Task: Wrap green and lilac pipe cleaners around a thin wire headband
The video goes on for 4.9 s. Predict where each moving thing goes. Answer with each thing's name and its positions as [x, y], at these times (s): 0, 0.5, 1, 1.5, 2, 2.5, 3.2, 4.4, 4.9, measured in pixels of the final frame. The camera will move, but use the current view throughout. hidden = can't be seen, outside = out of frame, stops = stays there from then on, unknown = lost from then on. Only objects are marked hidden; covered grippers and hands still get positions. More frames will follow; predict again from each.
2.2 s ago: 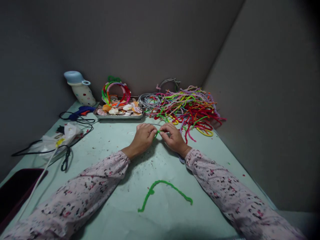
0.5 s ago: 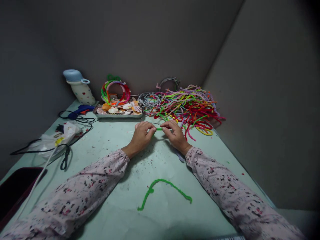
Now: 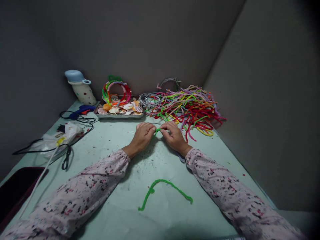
green pipe cleaner: [157, 131] [157, 132] [158, 133] [158, 135] [153, 139] [153, 136] [149, 128] [150, 124] [150, 124]

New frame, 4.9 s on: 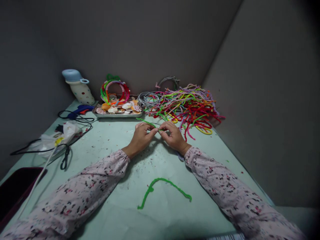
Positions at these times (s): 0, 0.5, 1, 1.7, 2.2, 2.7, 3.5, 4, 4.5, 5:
green pipe cleaner: [150, 123] [151, 123] [151, 123] [154, 121] [154, 121] [154, 121] [159, 129] stops

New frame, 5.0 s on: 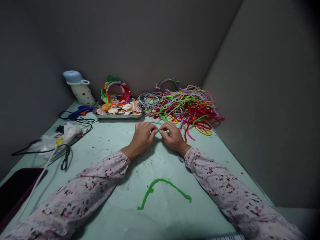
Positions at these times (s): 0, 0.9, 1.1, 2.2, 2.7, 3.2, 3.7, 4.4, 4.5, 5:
green pipe cleaner: [159, 130] [159, 130] [159, 130] [158, 131] [158, 133] [158, 133] [158, 134] [153, 140] stops

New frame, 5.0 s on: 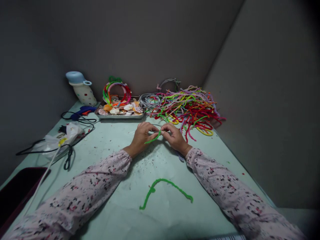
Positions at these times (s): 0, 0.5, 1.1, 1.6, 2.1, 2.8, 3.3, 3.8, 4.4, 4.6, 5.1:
green pipe cleaner: [154, 139] [154, 134] [153, 130] [153, 127] [152, 127] [153, 126] [153, 126] stops

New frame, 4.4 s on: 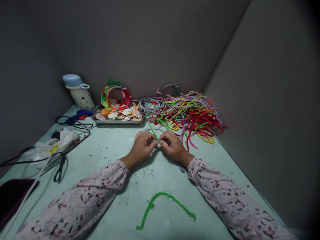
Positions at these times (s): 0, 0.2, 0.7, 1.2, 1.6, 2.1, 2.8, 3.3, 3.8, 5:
green pipe cleaner: [154, 133] [154, 133] [155, 132] [155, 130] [155, 130] [160, 138] stops

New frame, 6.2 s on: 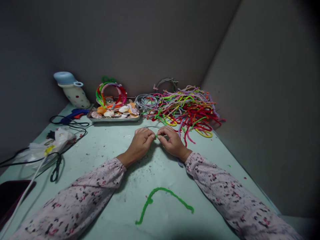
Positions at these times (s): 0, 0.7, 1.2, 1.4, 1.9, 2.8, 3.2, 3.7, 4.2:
green pipe cleaner: [155, 137] [155, 136] [151, 144] [152, 145] [153, 144] [153, 136] [153, 132] [151, 129] [151, 128]

